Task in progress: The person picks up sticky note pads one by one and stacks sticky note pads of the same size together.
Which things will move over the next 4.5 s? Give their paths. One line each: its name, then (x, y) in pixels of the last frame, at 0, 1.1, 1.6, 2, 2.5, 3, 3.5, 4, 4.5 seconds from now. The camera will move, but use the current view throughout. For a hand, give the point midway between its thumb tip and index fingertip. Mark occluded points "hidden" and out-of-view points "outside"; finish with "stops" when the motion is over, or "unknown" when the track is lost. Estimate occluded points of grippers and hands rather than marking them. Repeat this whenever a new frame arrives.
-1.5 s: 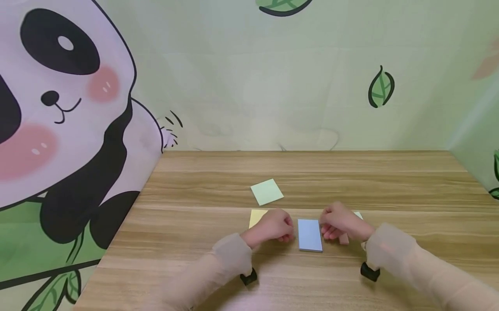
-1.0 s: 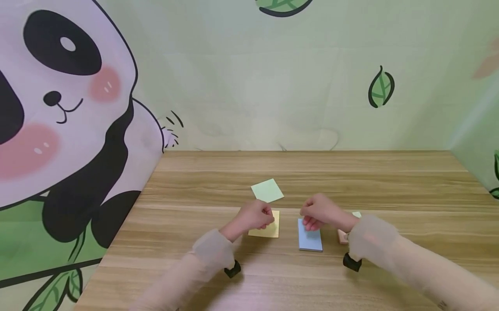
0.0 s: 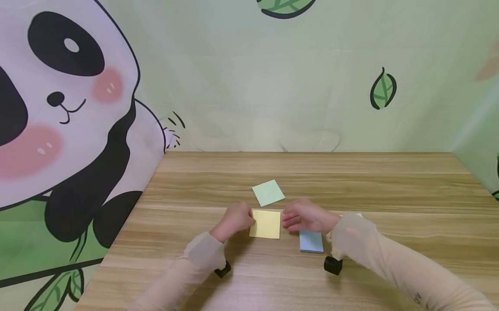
left hand: (249, 218) (250, 216) (249, 203) (254, 204) (255, 205) (252, 202) (252, 199) (253, 200) (252, 196)
right hand: (278, 208) (279, 205) (278, 190) (276, 188) (277, 190) (285, 192) stops

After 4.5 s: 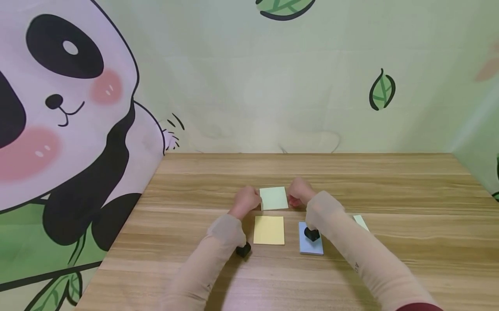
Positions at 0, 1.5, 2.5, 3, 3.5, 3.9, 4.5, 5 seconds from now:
light green square sticky note pad: (274, 198) (275, 198) (275, 199) (275, 199) (274, 200) (274, 200) (272, 209) (273, 219)
left hand: (252, 197) (260, 191) (277, 189) (276, 189) (279, 189) (279, 190) (276, 196) (278, 209)
right hand: (283, 194) (287, 183) (308, 197) (309, 200) (308, 200) (307, 200) (305, 204) (304, 205)

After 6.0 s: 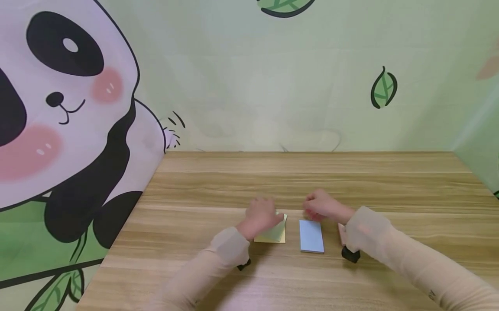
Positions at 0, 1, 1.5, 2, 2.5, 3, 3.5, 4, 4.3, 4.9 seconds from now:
left hand: (271, 210) (248, 218) (246, 219) (247, 215) (249, 218) (249, 224) (249, 227) (253, 228) (259, 236) (270, 234)
right hand: (296, 205) (279, 219) (280, 215) (281, 213) (280, 213) (282, 219) (282, 224) (280, 213) (274, 204) (270, 206)

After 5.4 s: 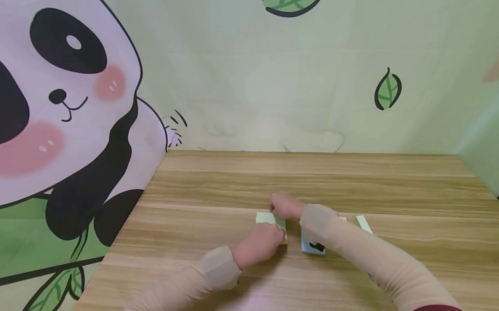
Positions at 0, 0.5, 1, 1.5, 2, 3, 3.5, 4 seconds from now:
left hand: (271, 233) (269, 232) (254, 233) (256, 230) (252, 225) (250, 219) (251, 221) (251, 226)
right hand: (272, 207) (271, 209) (264, 209) (260, 211) (267, 205) (275, 203) (276, 204) (277, 208)

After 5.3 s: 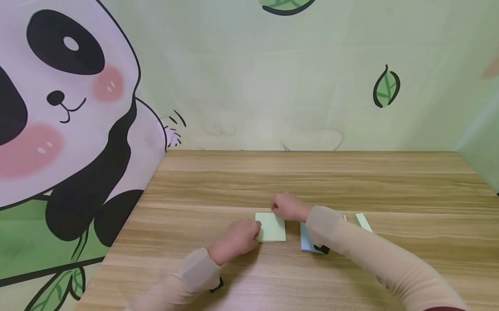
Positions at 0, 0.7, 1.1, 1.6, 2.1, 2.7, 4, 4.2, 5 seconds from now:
left hand: (251, 233) (250, 230) (253, 229) (254, 230) (258, 233) (268, 231) (250, 216) (249, 215) (253, 213)
right hand: (272, 206) (270, 207) (260, 204) (258, 204) (267, 204) (268, 204) (278, 202) stops

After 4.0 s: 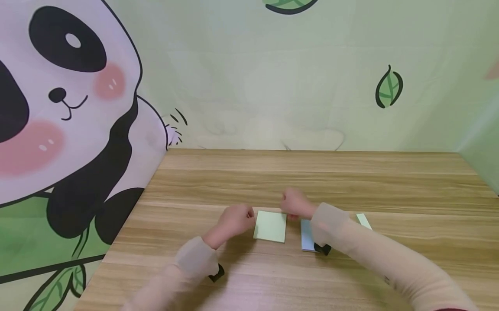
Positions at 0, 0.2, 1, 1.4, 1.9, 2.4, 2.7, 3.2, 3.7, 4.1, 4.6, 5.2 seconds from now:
left hand: (251, 215) (249, 214) (254, 212) (255, 211) (256, 211) (253, 218) (253, 219) (252, 221) (252, 224) (252, 224) (253, 224) (267, 230)
right hand: (279, 202) (279, 203) (277, 201) (279, 199) (279, 200) (280, 203) (281, 204) (280, 213) (280, 219) (279, 220) (289, 217) (315, 216)

